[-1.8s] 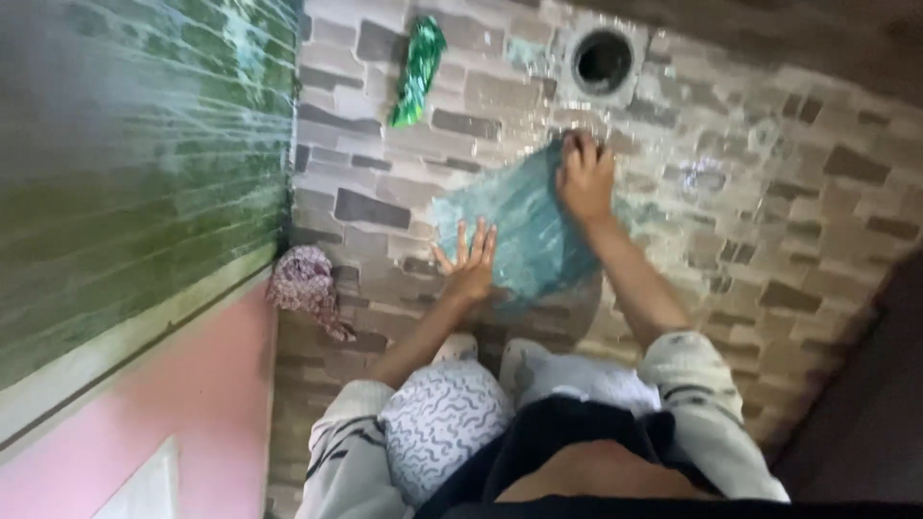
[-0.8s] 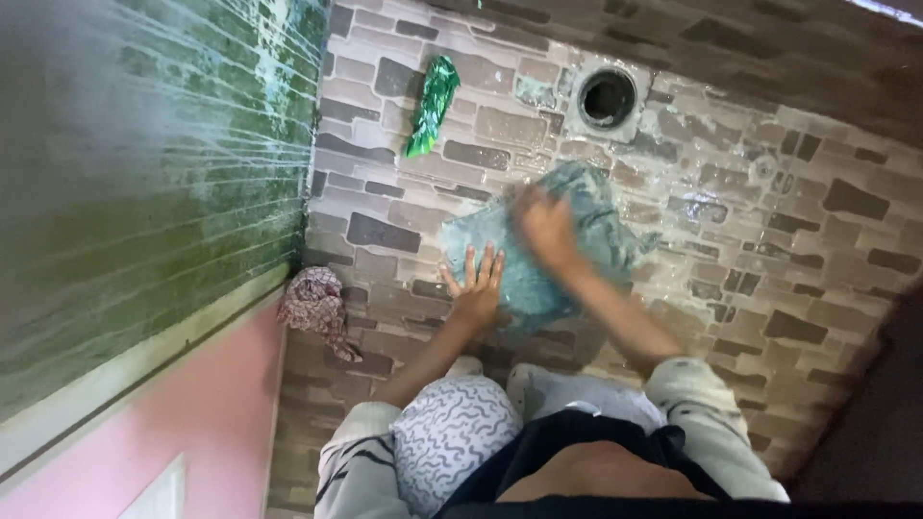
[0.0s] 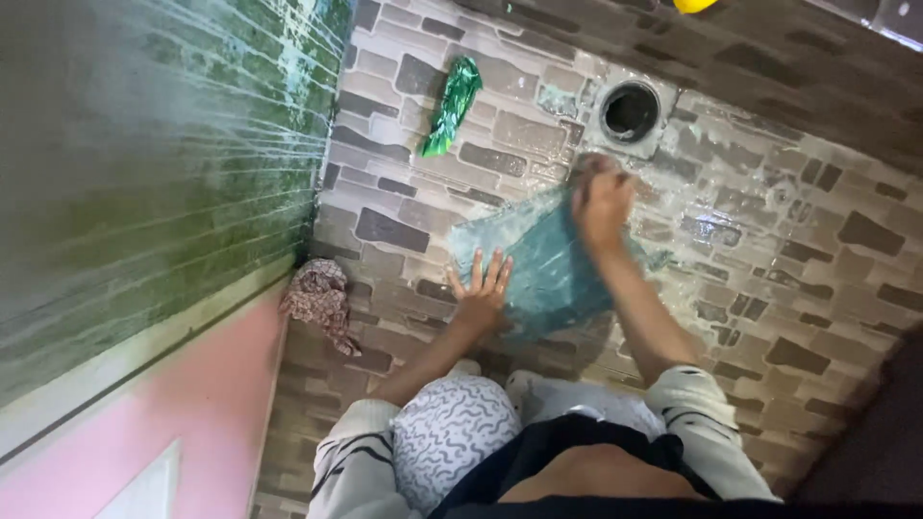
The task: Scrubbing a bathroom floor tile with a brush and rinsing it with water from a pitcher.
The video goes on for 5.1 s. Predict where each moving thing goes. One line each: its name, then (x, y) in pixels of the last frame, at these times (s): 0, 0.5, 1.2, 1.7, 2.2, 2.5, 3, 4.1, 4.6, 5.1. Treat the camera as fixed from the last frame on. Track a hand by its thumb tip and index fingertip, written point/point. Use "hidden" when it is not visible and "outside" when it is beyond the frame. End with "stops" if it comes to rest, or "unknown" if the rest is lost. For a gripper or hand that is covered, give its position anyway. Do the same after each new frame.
teal cloth: (542, 265) (539, 262) (538, 259) (535, 258) (534, 250) (547, 250) (551, 254) (555, 238) (557, 236) (532, 250)
dark brown scrub brush: (591, 172) (556, 202) (580, 179) (612, 203) (606, 241) (652, 270) (695, 284) (526, 261) (526, 239) (562, 186)
left hand: (501, 295)/(510, 260) (515, 329)/(512, 258) (513, 315)/(509, 261) (509, 324)/(502, 253) stops
right hand: (581, 184)/(585, 172) (556, 213)/(558, 200) (571, 191)/(568, 182) (600, 203)/(602, 187) (590, 243)/(592, 233) (647, 271)/(643, 268) (675, 269)/(676, 262) (518, 268)/(517, 253) (516, 244)/(516, 231) (540, 216)/(537, 204)

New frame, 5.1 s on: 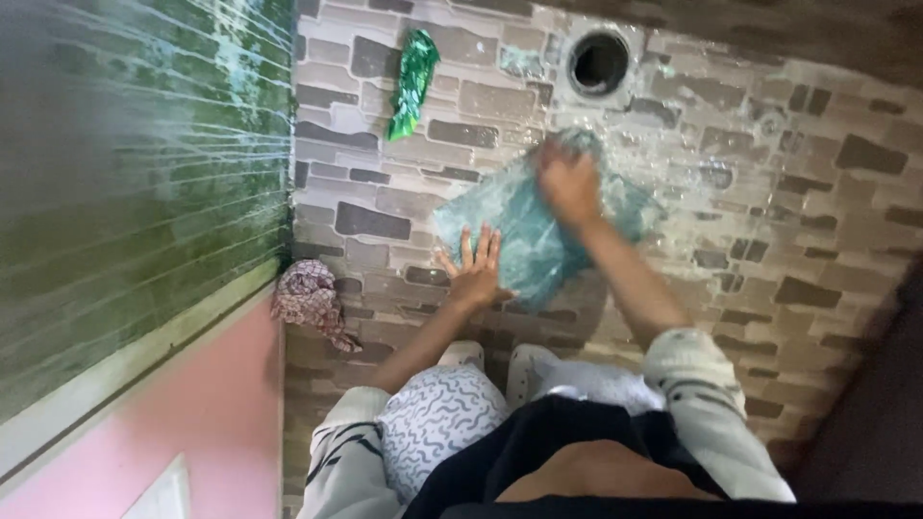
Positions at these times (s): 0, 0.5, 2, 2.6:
teal cloth: (531, 228) (533, 227) (545, 220) (512, 227)
dark brown scrub brush: (551, 157) (596, 146) (756, 200) (756, 200)
left hand: (515, 302)/(497, 234) (517, 295)/(494, 230) (516, 298)/(495, 225) (503, 246)/(518, 209)
right hand: (534, 191)/(530, 180) (578, 155)/(582, 138) (670, 190)/(708, 169) (533, 254)/(535, 232)

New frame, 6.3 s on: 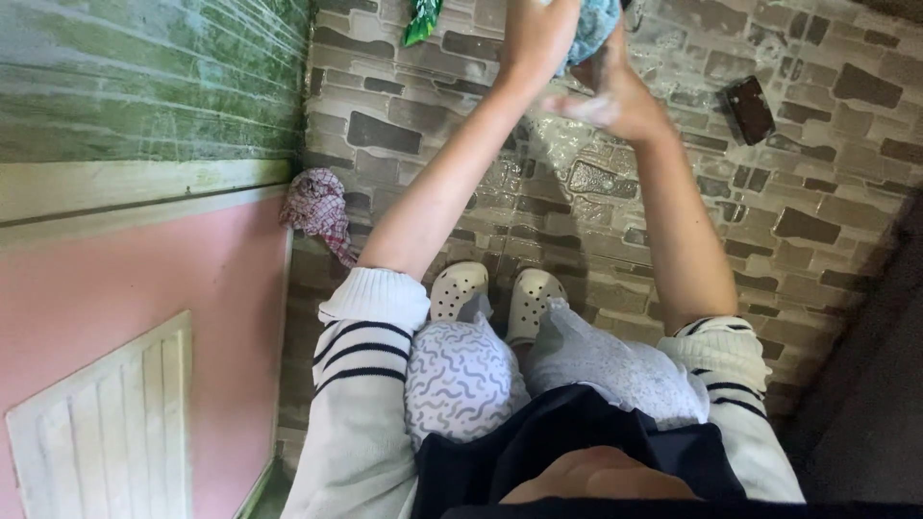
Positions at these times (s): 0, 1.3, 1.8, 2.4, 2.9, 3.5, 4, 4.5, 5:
teal cloth: (591, 26) (659, 25) (658, 27) (631, 28) (494, 56) (468, 118) (474, 104) (492, 93) (506, 91)
left hand: outside (681, 55)/(668, 15) (688, 40)/(669, 2) (655, 46)/outside (511, 59)/(504, 31) (491, 137)/(484, 123) (501, 130)/(487, 79) (502, 100)/(490, 65) (515, 34)/(517, 16)
right hand: (551, 103)/outside (705, 15)/(637, 1) (685, 14)/(643, 1) (651, 6)/outside (612, 125)/(608, 102) outside outside (604, 50)/outside (569, 129)/(617, 42)

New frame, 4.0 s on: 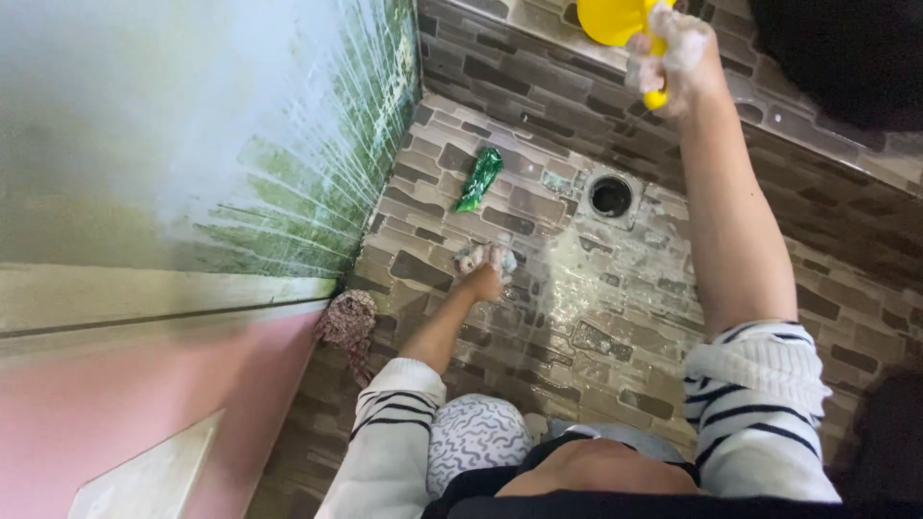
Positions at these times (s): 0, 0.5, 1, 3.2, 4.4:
teal cloth: (489, 259) (504, 254) (516, 254) (505, 270) hidden
yellow plastic pitcher: (617, 17) (588, 160) (556, 199) hidden (556, 303)
left hand: (508, 283)/(502, 243) (511, 260)/(504, 233) (527, 218)/(529, 206) (528, 262)/(513, 248) (538, 294)/(542, 274)
right hand: (658, 7)/(650, 16) (596, 254)/(633, 200) (569, 300)/(605, 247) unknown

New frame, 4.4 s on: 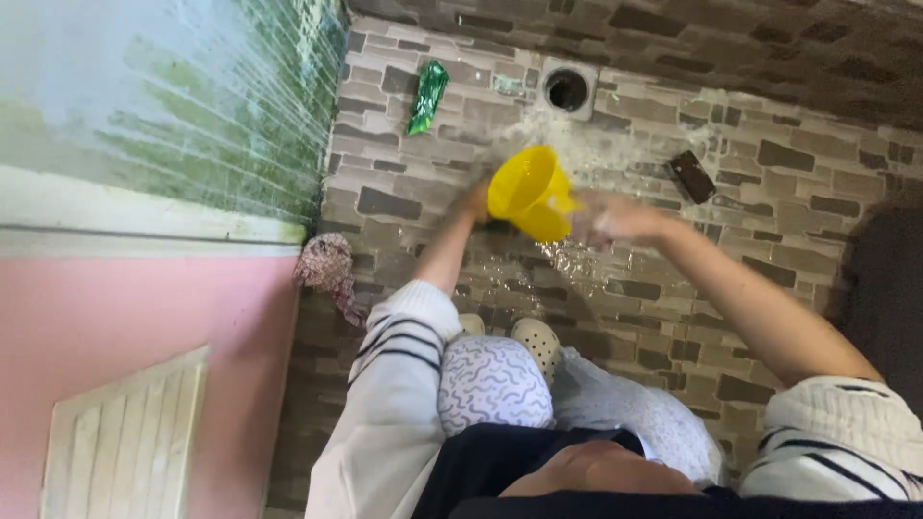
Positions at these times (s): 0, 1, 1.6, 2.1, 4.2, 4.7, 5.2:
teal cloth: hidden hidden (508, 201) (493, 185) (495, 182) (484, 188) (479, 193)
yellow plastic pitcher: (532, 195) (552, 158) (553, 149) (559, 127) hidden hidden hidden
left hand: (517, 199)/(518, 179) (508, 170)/(491, 167) (515, 175)/(504, 169) (508, 174)/(501, 163) (482, 143)/(495, 160) (473, 146)/(480, 158) (497, 164)/(490, 175)
right hand: (575, 226)/(571, 201) (568, 228)/(577, 232) (569, 221)/(582, 223) (573, 205)/(594, 201) unknown

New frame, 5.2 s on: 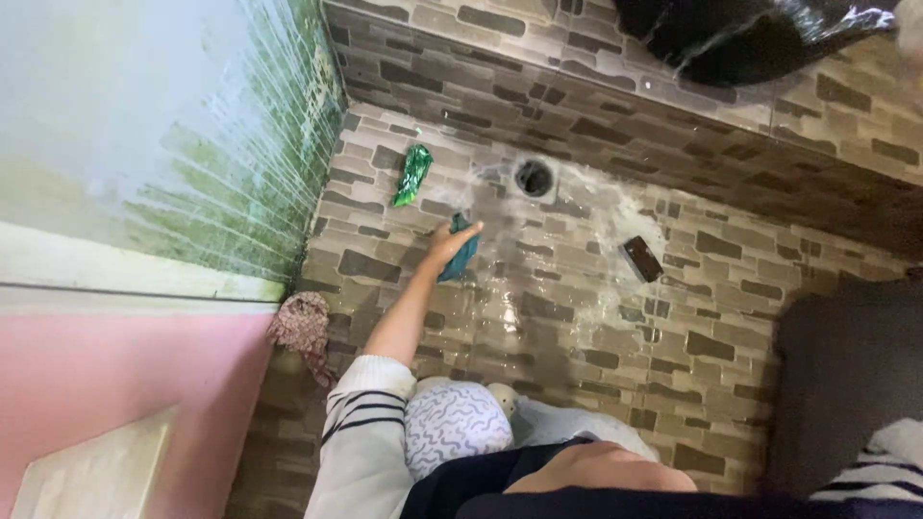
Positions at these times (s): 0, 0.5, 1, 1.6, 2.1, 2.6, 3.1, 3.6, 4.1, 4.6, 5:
teal cloth: (460, 249) (465, 261) (452, 238) (475, 239) (467, 238) (469, 259) (479, 257) (463, 237) (451, 257) stops
yellow plastic pitcher: hidden (618, 186) (530, 228) (541, 216) (531, 217) (532, 221) (533, 219) (535, 208) (528, 211) (527, 212) (518, 214)
left hand: (477, 224)/(470, 233) (471, 233)/(460, 240) (471, 236)/(459, 245) (476, 205)/(471, 212) (474, 216)/(457, 208) (468, 262)/(460, 245) (484, 265)/(476, 254) (470, 208)/(473, 219) (459, 273)/(443, 254) (435, 251)/(418, 245) (477, 272)/(460, 261)
right hand: (888, 163)/(878, 181) (626, 264)/(627, 268) (539, 303)/(546, 298) (543, 296)/(549, 294) (535, 298)/(548, 290) (535, 300)/(549, 294) (536, 296)/(552, 290) (537, 292)/(554, 284) (531, 290)/(548, 283) stops

